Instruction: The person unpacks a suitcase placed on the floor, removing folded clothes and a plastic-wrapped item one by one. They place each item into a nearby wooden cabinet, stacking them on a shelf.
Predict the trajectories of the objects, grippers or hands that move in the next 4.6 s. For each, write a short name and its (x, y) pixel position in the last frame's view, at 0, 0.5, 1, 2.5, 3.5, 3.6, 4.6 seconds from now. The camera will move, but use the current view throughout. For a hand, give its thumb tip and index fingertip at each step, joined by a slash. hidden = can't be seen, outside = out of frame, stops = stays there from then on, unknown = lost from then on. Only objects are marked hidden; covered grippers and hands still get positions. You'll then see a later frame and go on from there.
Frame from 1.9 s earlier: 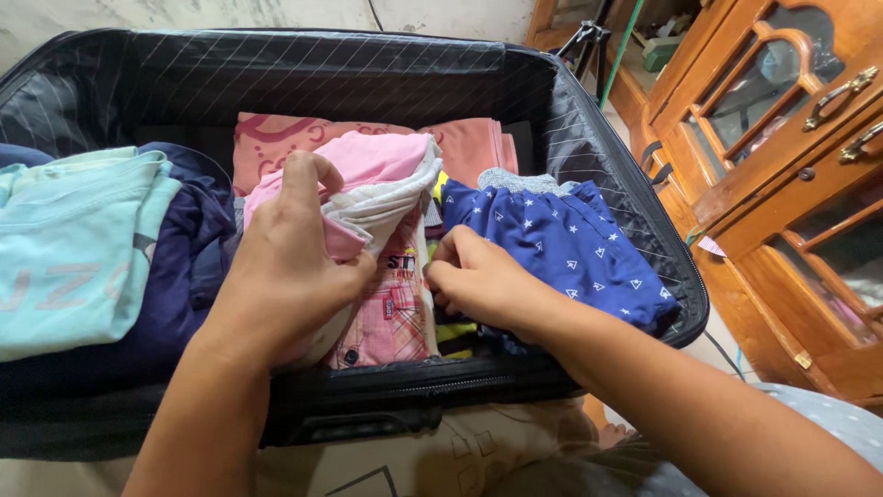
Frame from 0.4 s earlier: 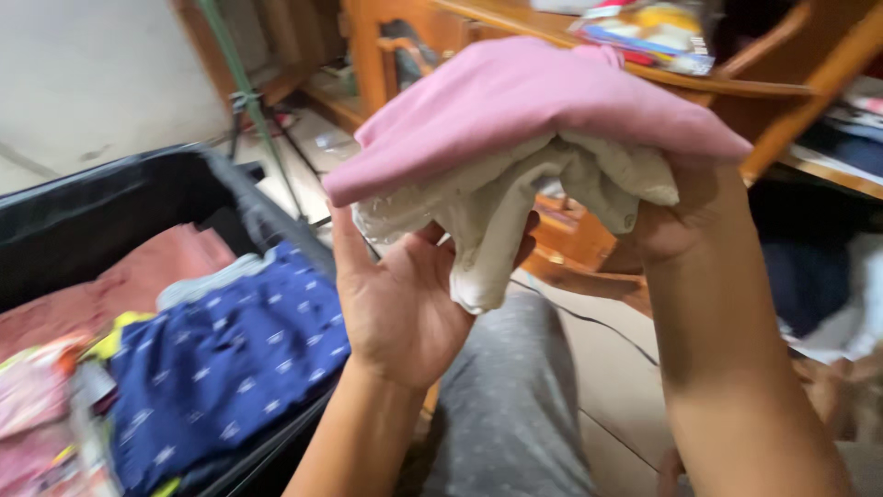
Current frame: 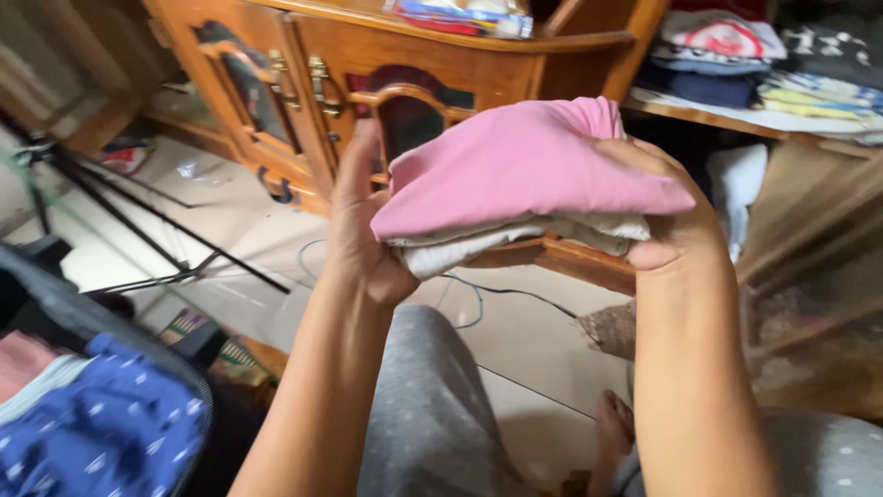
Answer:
folded pink and white clothes: (517, 179) (660, 209) (683, 192) (662, 177) stops
left hand: (369, 133)/(460, 147) (608, 189)/(608, 178) (637, 173)/(637, 171) (497, 142)/(511, 152) outside outside outside
right hand: (622, 137)/(592, 139) (719, 190)/(703, 188) (725, 186)/(716, 183) (582, 157)/(596, 149) outside outside outside

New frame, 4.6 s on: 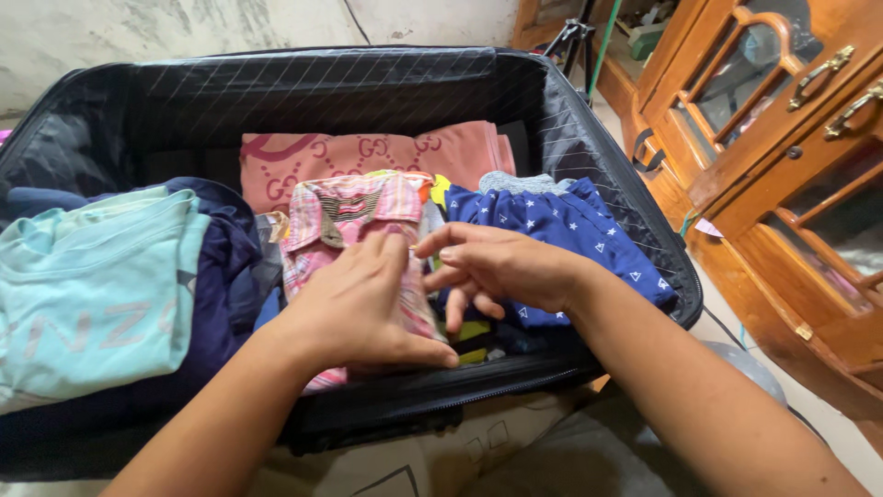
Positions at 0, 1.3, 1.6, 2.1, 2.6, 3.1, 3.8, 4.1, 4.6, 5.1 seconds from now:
pink plaid shirt bundle: (356, 255) (397, 282) (435, 251) (781, 207) outside outside outside outside outside outside
left hand: (433, 342)/(401, 260) (427, 249)/(407, 216) (369, 193)/(341, 180) (565, 216)/(621, 209) outside outside outside outside outside outside
right hand: (448, 256)/(423, 259) (428, 253)/(405, 269) (473, 238)/(446, 233) (809, 218)/(744, 198) outside outside outside outside outside outside

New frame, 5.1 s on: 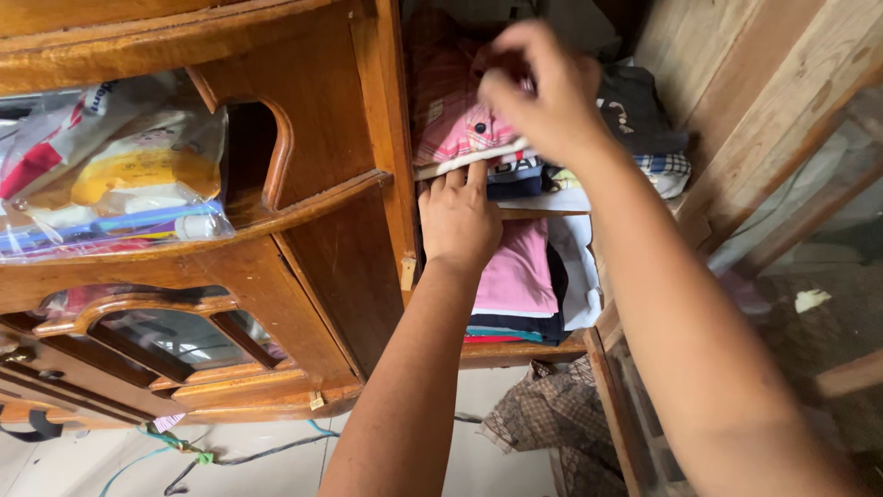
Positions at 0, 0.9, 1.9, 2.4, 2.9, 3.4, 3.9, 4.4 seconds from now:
left hand: (484, 202)/(478, 164) (398, 375)/(384, 314) unknown
right hand: (503, 102)/(510, 65) (363, 264)/(348, 231) unknown

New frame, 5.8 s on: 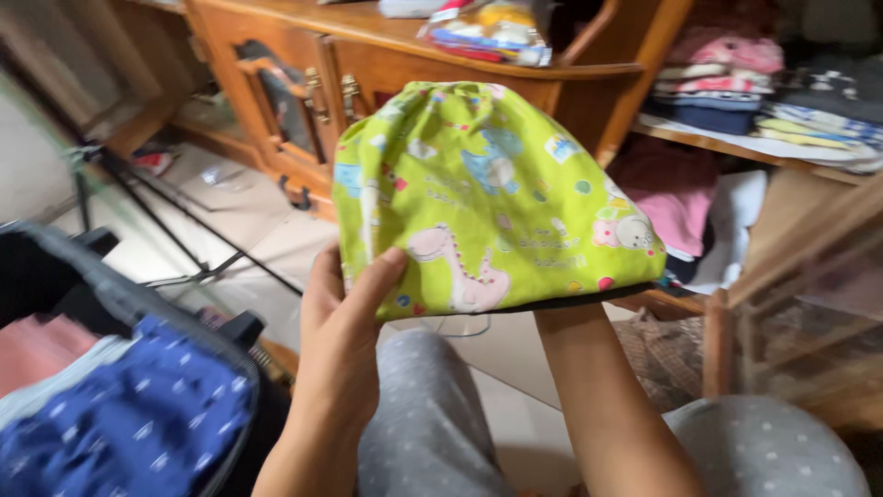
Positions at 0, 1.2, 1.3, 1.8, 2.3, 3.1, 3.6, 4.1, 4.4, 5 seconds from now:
lime green printed shorts bundle: (490, 200) outside outside (761, 21) outside stops
left hand: (386, 256)/(382, 230) outside/(722, 15) (708, 22)/(703, 35) (713, 62)/(691, 68) (596, 88)/(592, 84) (97, 363)/(90, 317) outside unknown
right hand: (587, 170)/(528, 140) outside outside (810, 52)/(849, 38) (673, 76)/(698, 55) (195, 324)/(173, 314) outside outside outside unknown

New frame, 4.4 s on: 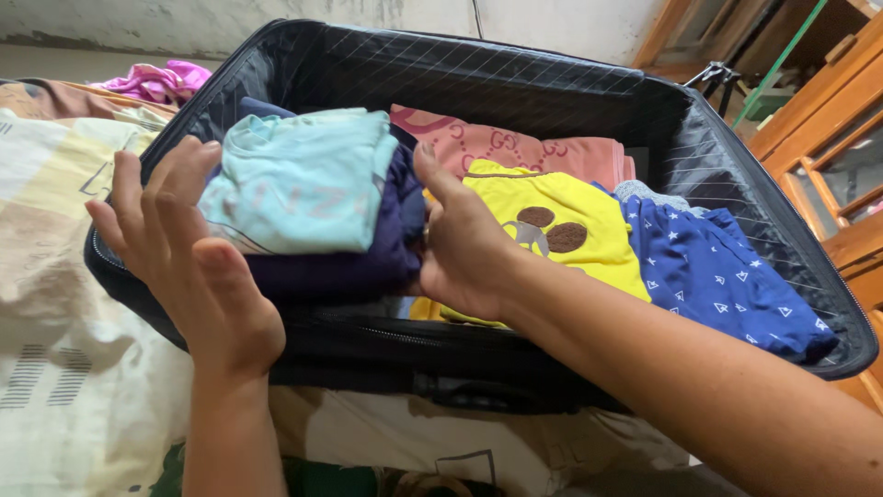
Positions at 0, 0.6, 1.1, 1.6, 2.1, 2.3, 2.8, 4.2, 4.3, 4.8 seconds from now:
stack of mint and navy clothes: (304, 193) (298, 181) (537, 137) outside outside outside outside hidden hidden hidden
left hand: (213, 239)/(229, 169) (231, 248)/(235, 174) (298, 279)/(310, 239) (632, 235)/(807, 241) outside outside outside unknown
right hand: (427, 153)/(366, 201) (326, 215)/(360, 204) (621, 174)/(598, 162) outside outside outside outside unknown

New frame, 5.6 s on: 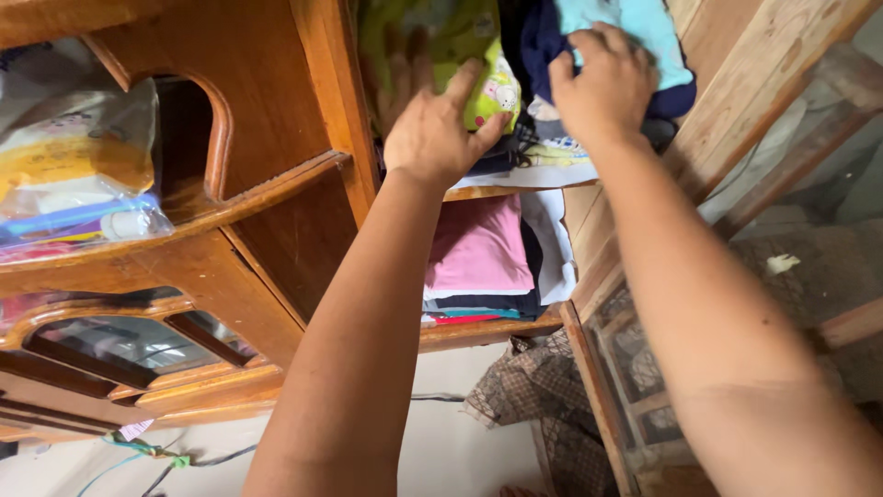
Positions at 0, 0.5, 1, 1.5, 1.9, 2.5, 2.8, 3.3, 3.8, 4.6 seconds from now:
stack of mint and navy clothes: (614, 48) (600, 87) (600, 87) (600, 87) hidden hidden hidden hidden hidden hidden
left hand: (502, 120)/(478, 64) (494, 142)/(471, 68) (453, 285)/(408, 188) unknown
right hand: (558, 61)/(565, 42) (538, 87)/(549, 46) (458, 162)/(498, 120) outside unknown

